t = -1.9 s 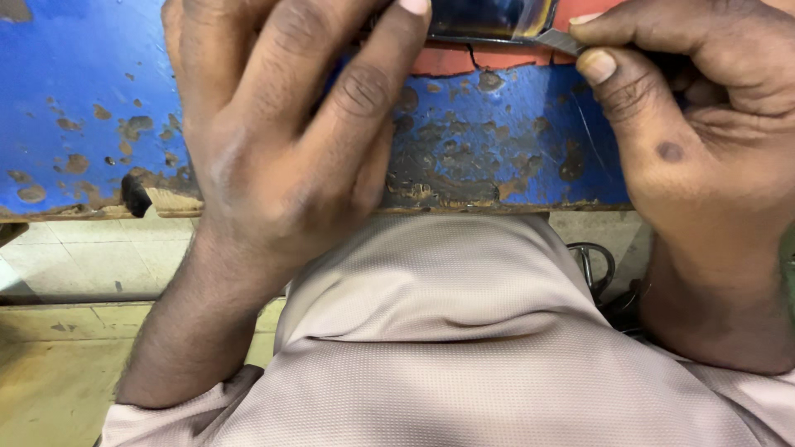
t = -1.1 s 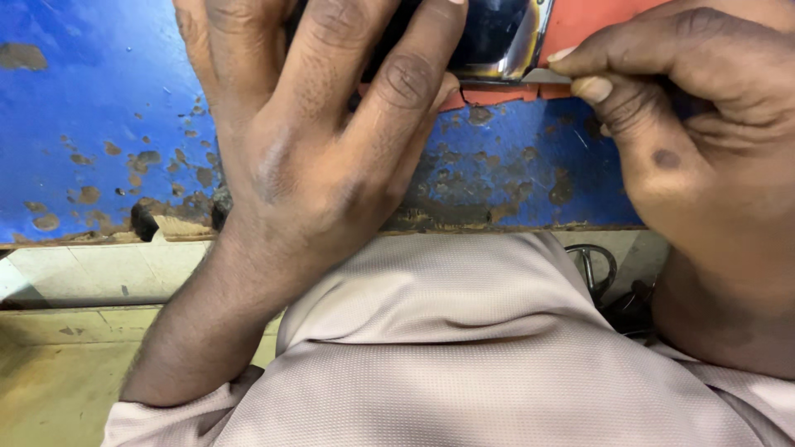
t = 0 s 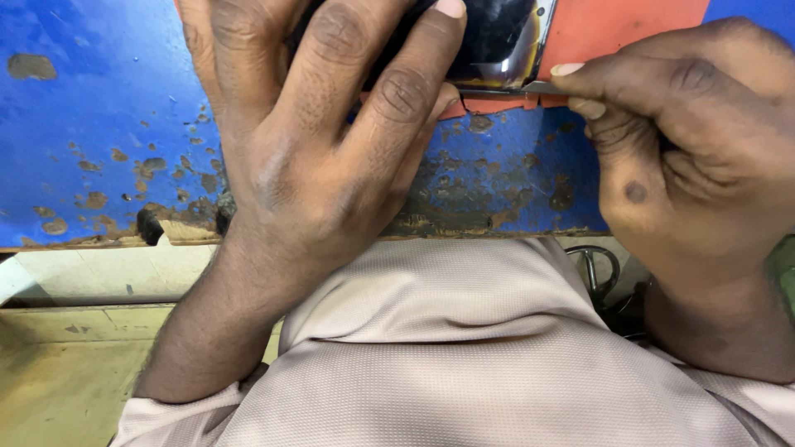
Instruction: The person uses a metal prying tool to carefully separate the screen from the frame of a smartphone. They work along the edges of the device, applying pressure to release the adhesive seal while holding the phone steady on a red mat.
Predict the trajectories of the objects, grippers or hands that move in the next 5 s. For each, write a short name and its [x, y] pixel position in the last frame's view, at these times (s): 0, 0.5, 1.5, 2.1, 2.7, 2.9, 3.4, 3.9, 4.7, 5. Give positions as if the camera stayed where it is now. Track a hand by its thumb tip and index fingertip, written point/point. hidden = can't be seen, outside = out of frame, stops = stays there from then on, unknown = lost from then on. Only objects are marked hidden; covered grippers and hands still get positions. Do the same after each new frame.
left hand: [432, 103]/[435, 26] [414, 110]/[429, 24] [401, 101]/[431, 28] [404, 105]/[429, 29] [404, 104]/[430, 32] [403, 100]/[430, 32] [413, 107]/[437, 34] [425, 98]/[438, 37] [430, 106]/[435, 38] [429, 113]/[433, 39]
right hand: [603, 109]/[587, 85] [606, 114]/[582, 82] [590, 112]/[578, 97] [595, 108]/[581, 88] [599, 101]/[584, 86] [600, 91]/[584, 81] [591, 84]/[585, 80] [587, 83]/[581, 83] [577, 84]/[573, 78] [584, 85]/[572, 77]

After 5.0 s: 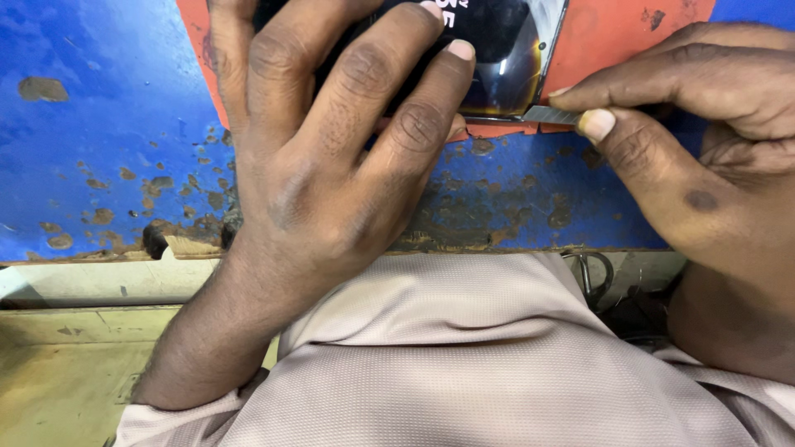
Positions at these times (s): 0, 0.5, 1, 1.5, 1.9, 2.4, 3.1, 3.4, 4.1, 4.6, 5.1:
black smartphone with cracked screen: [400, 45] [399, 45] [397, 45] [390, 35] [372, 14] outside outside stops
thin metal blade: [559, 117] [558, 118] [556, 119] [558, 103] [572, 70] outside outside outside hidden hidden hidden
left hand: [439, 133]/[445, 63] [437, 124]/[446, 63] [438, 129]/[445, 60] [448, 118]/[464, 64] [513, 70]/[522, 49] [607, 24]/outside outside outside unknown
right hand: [588, 106]/[577, 98] [583, 108]/[576, 99] [580, 112]/[578, 104] [589, 95]/[583, 89] [614, 72]/[601, 64] [685, 41]/[692, 8] outside outside unknown

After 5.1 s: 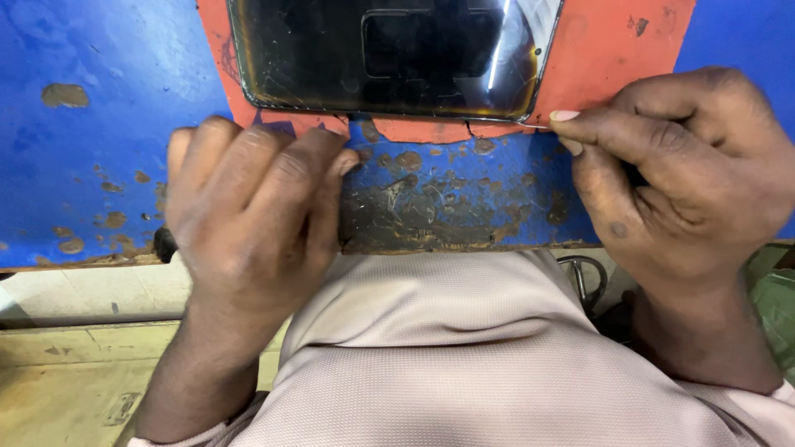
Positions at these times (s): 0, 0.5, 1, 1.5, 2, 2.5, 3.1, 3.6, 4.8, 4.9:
black smartphone with cracked screen: [391, 50] [364, 21] outside outside outside outside outside outside outside outside
thin metal blade: [543, 127] [505, 63] outside outside outside outside outside outside hidden hidden
left hand: [350, 149]/[331, 136] outside outside unknown
right hand: [585, 131]/[574, 117] [538, 10]/outside outside unknown

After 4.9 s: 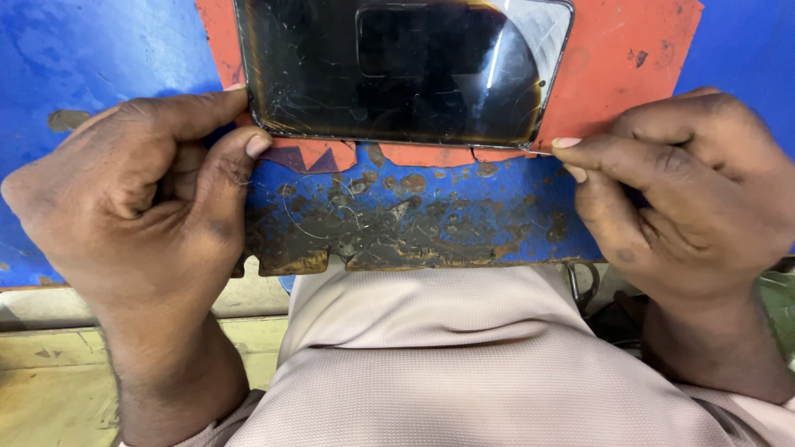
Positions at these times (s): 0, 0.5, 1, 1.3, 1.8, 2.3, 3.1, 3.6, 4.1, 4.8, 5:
black smartphone with cracked screen: [401, 67] [459, 166] [491, 160] [491, 160] [522, 195] [550, 207] [573, 213] stops
thin metal blade: [545, 153] [585, 228] [693, 215] stops
yellow and white wire spool: hidden hidden [563, 198] [563, 198] [563, 198] [563, 198] [508, 161] [471, 156] [458, 158] hidden hidden
left hand: [244, 146]/[219, 134] [369, 256]/[343, 246] [468, 405]/[469, 409] [403, 443]/[441, 432] [523, 327]/[535, 262] [584, 357]/[565, 299] [484, 205]/[547, 135] [502, 188]/[495, 163] [491, 190]/[512, 153] [506, 198]/[557, 151] [516, 194]/[566, 154]
right hand: [541, 174]/[535, 167] [630, 255]/[632, 252] [584, 338]/[579, 336] [539, 344]/[533, 341] [595, 321]/[597, 317] [650, 276]/[648, 272] [753, 159]/[773, 144] outside [699, 156]/[715, 156] [666, 241]/[672, 180] [667, 263]/[663, 191]

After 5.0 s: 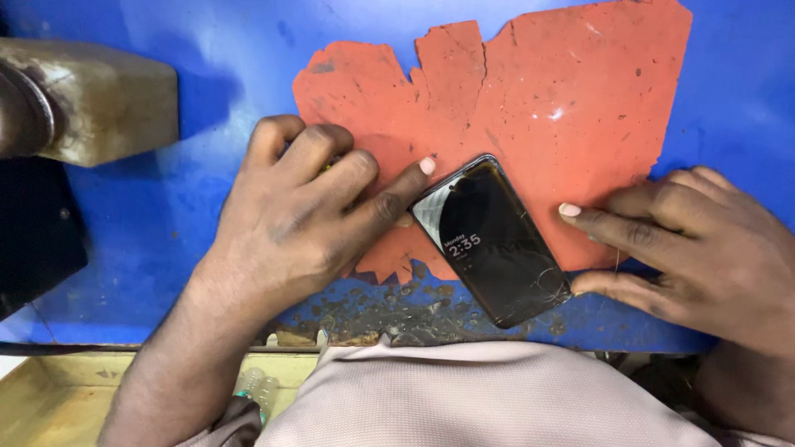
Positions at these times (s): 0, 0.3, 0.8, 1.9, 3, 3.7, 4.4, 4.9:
yellow and white wire spool: hidden hidden hidden [331, 194] [328, 198] [309, 187] hidden hidden
left hand: [385, 209]/[429, 168] [393, 211]/[431, 172] [397, 216]/[421, 182] [398, 225]/[415, 197] [414, 227]/[377, 230] [419, 192]/[383, 202] [378, 210]/[403, 188] [387, 222]/[427, 187]
right hand: [591, 296]/[573, 214] [585, 318]/[567, 224] [581, 310]/[568, 198] [581, 315]/[587, 213] [575, 315]/[568, 185] [565, 311]/[591, 212] outside/[735, 227] [530, 254]/[563, 191]

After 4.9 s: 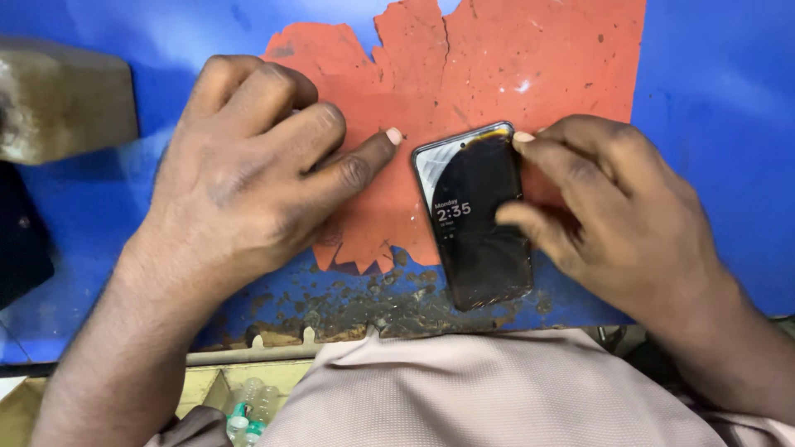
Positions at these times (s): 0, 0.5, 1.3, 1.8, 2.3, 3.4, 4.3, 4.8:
black smartphone with cracked screen: [473, 215] [473, 215] [477, 219] [453, 223] stops
left hand: [346, 185]/[384, 142] [372, 158]/[403, 126] [371, 159]/[411, 124] [359, 175]/[391, 137] [384, 160]/[370, 147] [395, 173]/[335, 159] [392, 149]/[338, 138] [393, 154]/[322, 146]
right hand: [503, 215]/[530, 143] [510, 321]/[551, 161] [523, 315]/[560, 156] [496, 315]/[537, 161] [514, 282]/[536, 154] [515, 157]/[536, 145] [518, 168]/[550, 144] [521, 171]/[563, 154]

